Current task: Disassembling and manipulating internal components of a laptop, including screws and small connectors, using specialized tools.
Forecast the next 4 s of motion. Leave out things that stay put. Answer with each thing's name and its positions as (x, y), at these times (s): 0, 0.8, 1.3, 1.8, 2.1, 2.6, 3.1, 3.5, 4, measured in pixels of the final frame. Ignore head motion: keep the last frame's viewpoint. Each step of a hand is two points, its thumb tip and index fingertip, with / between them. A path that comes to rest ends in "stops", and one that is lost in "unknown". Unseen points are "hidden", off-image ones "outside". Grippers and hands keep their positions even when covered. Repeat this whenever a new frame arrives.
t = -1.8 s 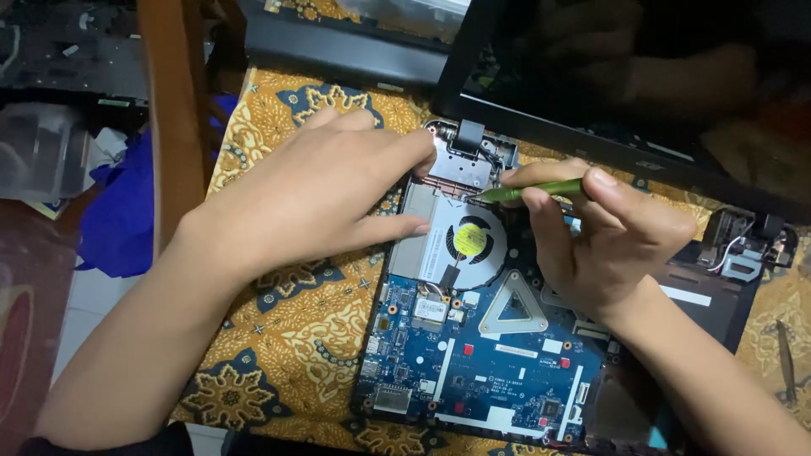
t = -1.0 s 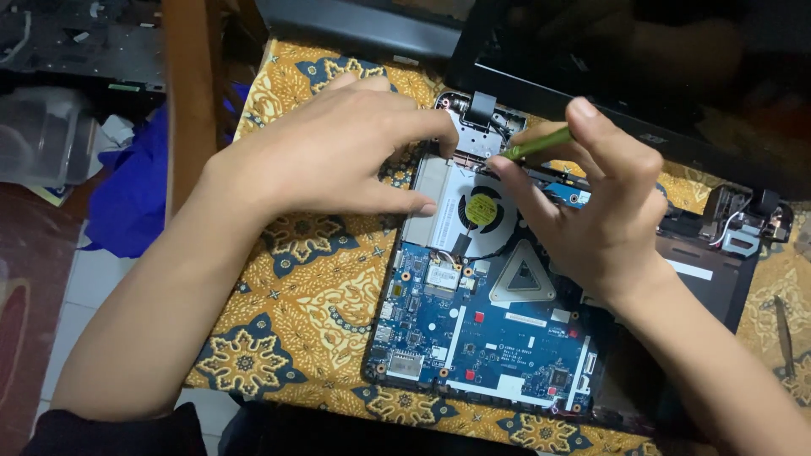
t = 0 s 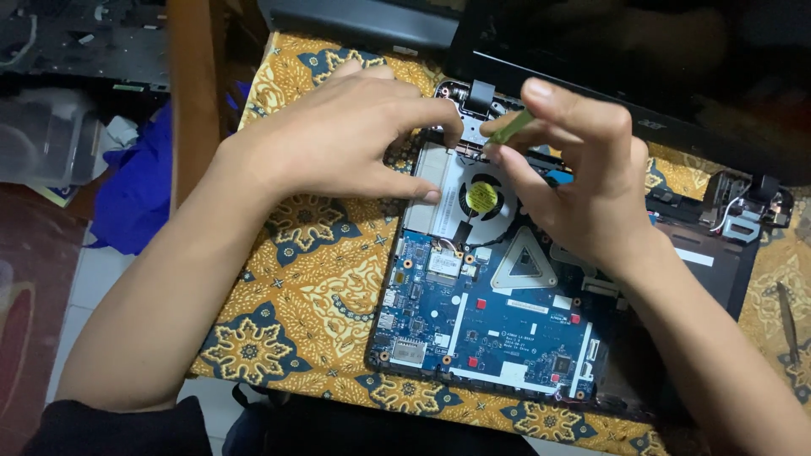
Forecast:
green precision screwdriver: (511, 128) (524, 137) (506, 141) (528, 130) (526, 122) (517, 131) (527, 125) stops
left hand: (436, 201)/(449, 141) (437, 201)/(441, 130) (440, 200)/(438, 128) (438, 204)/(415, 109) (435, 206)/(414, 109) (435, 206)/(415, 106) (435, 208)/(407, 110) stops
right hand: (495, 151)/(538, 97) (490, 152)/(549, 116) (500, 156)/(532, 122) (504, 149)/(559, 111) (502, 143)/(556, 99) (514, 149)/(547, 109) (501, 153)/(562, 102) (518, 154)/(562, 102) (504, 150)/(555, 93)

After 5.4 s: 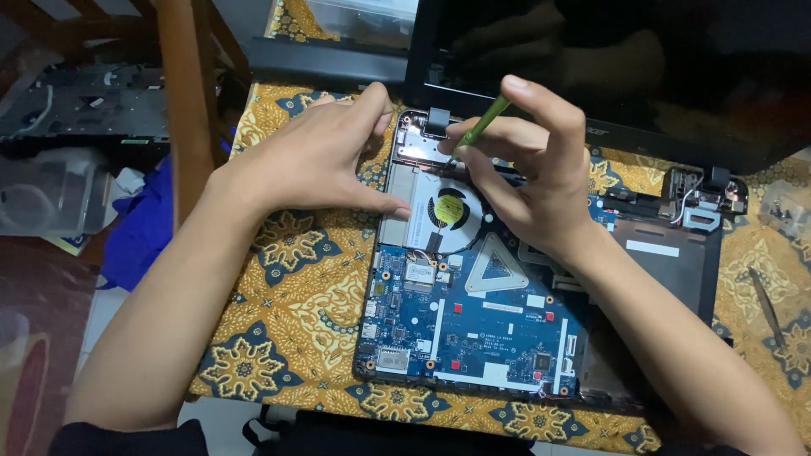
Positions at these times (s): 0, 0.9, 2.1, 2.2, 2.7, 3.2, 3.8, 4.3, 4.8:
green precision screwdriver: (483, 123) (469, 136) (475, 136) (475, 136) (490, 129) outside outside outside outside
left hand: (410, 225)/(370, 145) (408, 224)/(371, 145) (410, 226)/(370, 146) (409, 227)/(371, 147) (410, 225)/(371, 147) (418, 108)/(390, 70) (379, 24)/(356, 42) unknown
right hand: (465, 156)/(509, 91) (459, 163)/(489, 107) (463, 165)/(498, 110) (462, 166)/(498, 111) (472, 159)/(523, 98) outside outside/(799, 223) outside/(805, 205) (800, 89)/outside

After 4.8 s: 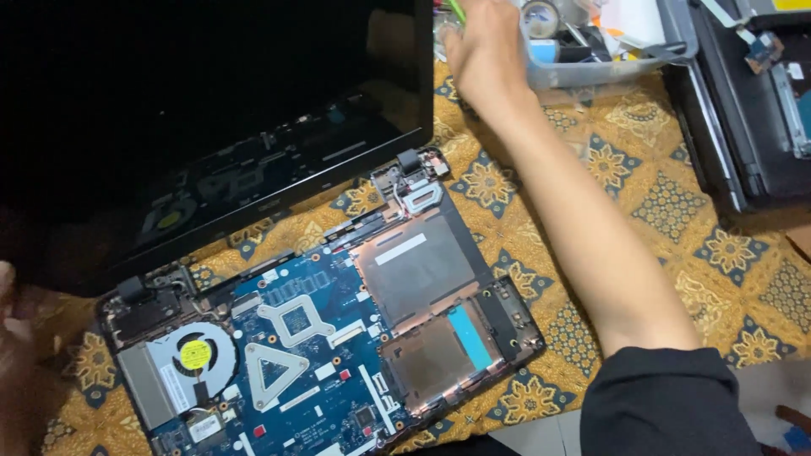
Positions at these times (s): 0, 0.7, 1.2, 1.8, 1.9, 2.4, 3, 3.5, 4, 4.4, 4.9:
green precision screwdriver: (456, 10) (519, 53) (499, 212) (449, 236) (447, 234) (443, 232) (433, 291) (462, 235) (461, 234) (470, 228) (452, 230)
tiny metal ring magnet: hidden hidden hidden (386, 242) (382, 241) (390, 239) (385, 247) (395, 245) (397, 251) (392, 248) (391, 263)
left hand: (5, 268)/(74, 301) (103, 276)/(64, 284) (346, 250)/(353, 212) (380, 255)/(391, 235) (378, 257)/(387, 235) (375, 251)/(383, 238) (376, 250)/(381, 251) (382, 253)/(387, 248) (381, 260)/(394, 248) (381, 253)/(396, 248) (382, 265)/(395, 262)
right hand: (450, 27)/outside (478, 37)/(476, 37) (457, 182)/(452, 168) (393, 246)/(387, 221) (392, 245)/(386, 225) (402, 234)/(399, 226) (402, 245)/(392, 246) (404, 240)/(401, 229) (399, 245)/(398, 233) (467, 205)/(451, 212) (428, 224)/(441, 228)

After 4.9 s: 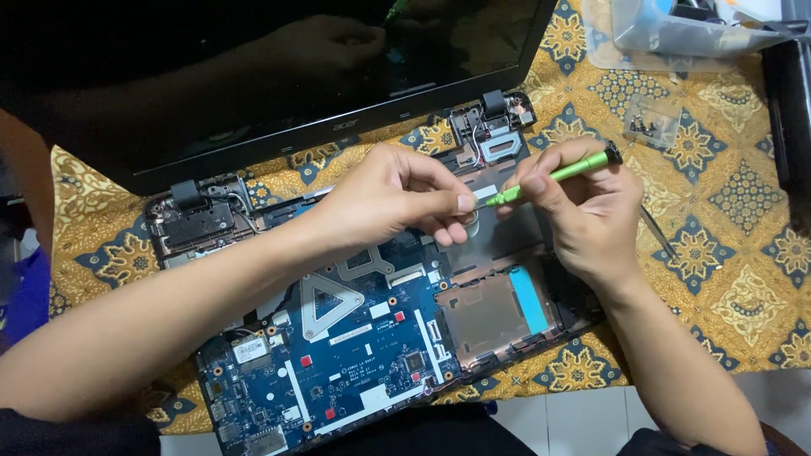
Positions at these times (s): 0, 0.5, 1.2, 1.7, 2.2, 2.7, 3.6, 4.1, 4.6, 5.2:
green precision screwdriver: (547, 179) (555, 170) (546, 181) (566, 174) (601, 159) (544, 184) (537, 184) (534, 188) (518, 207) (547, 209)
tiny metal ring magnet: (475, 205) (483, 190) (482, 205) (482, 200) (481, 194) (480, 189) (479, 181) (477, 185) (473, 202) (468, 198)
left hand: (467, 205)/(478, 205) (481, 197)/(487, 190) (481, 212)/(480, 209) (475, 209)/(460, 207) (459, 190)/(449, 194) (476, 202)/(488, 169) (480, 200)/(491, 172) (478, 202)/(485, 174) (473, 214)/(481, 193) (469, 208)/(475, 185)
right hand: (522, 168)/(533, 175) (534, 162)/(543, 170) (525, 174)/(537, 183) (553, 159)/(559, 182) (593, 138)/(604, 171) (531, 171)/(541, 188) (534, 175)/(547, 182) (530, 179)/(535, 185) (505, 217)/(494, 195) (539, 214)/(528, 199)

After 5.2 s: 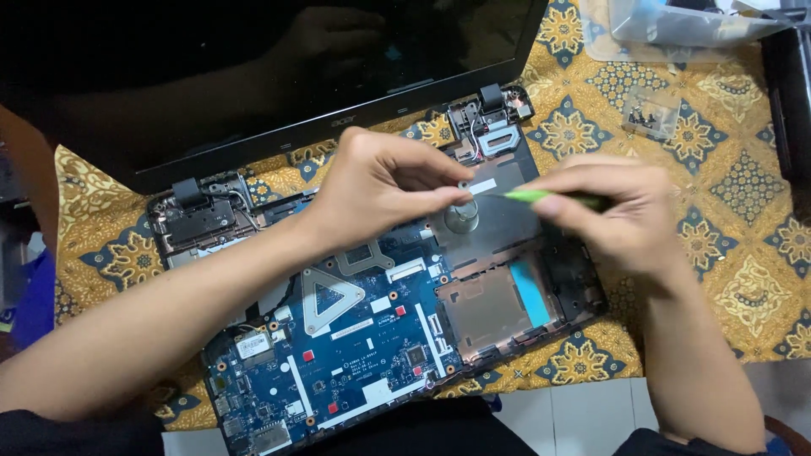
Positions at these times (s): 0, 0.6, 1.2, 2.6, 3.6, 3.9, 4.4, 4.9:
green precision screwdriver: (545, 198) (569, 178) (551, 184) (568, 166) (521, 188) (535, 173) (522, 191) (520, 197)
right hand: (537, 203)/(525, 189) (545, 182)/(543, 174) (534, 188)/(527, 179) (560, 178)/(553, 155) (526, 203)/(517, 183) (545, 184)/(536, 165) (530, 190)/(514, 178) (513, 201)/(518, 195)

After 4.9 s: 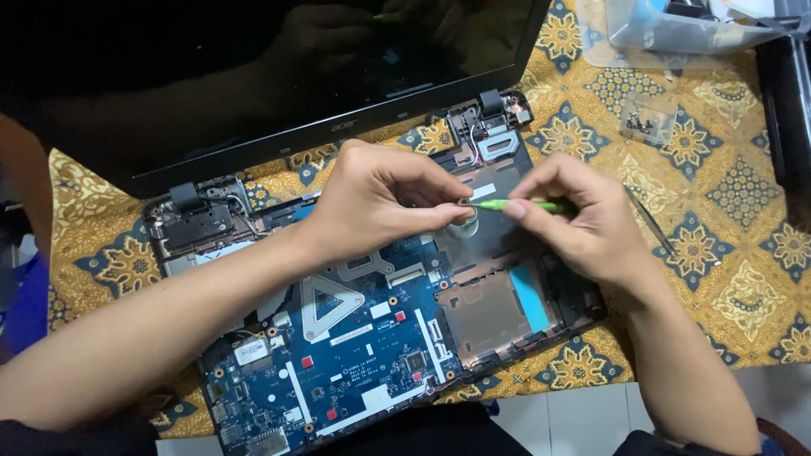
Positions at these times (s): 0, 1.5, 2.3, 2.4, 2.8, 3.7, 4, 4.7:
green precision screwdriver: (520, 205) (510, 203) (534, 190) (508, 204) (560, 193) (570, 178) (566, 167) (485, 200)
left hand: (468, 219)/(471, 195) (471, 217)/(468, 200) (470, 212)/(459, 203) (471, 221)/(456, 210) (461, 201)/(440, 199) (504, 209)/(495, 214) (472, 217)/(471, 209) (290, 214)/(291, 203)
right hand: (512, 209)/(518, 203) (498, 208)/(506, 200) (522, 191)/(531, 191) (496, 205)/(505, 203) (537, 196)/(546, 197) (530, 198)/(527, 174) (535, 191)/(531, 170) (467, 230)/(457, 197)

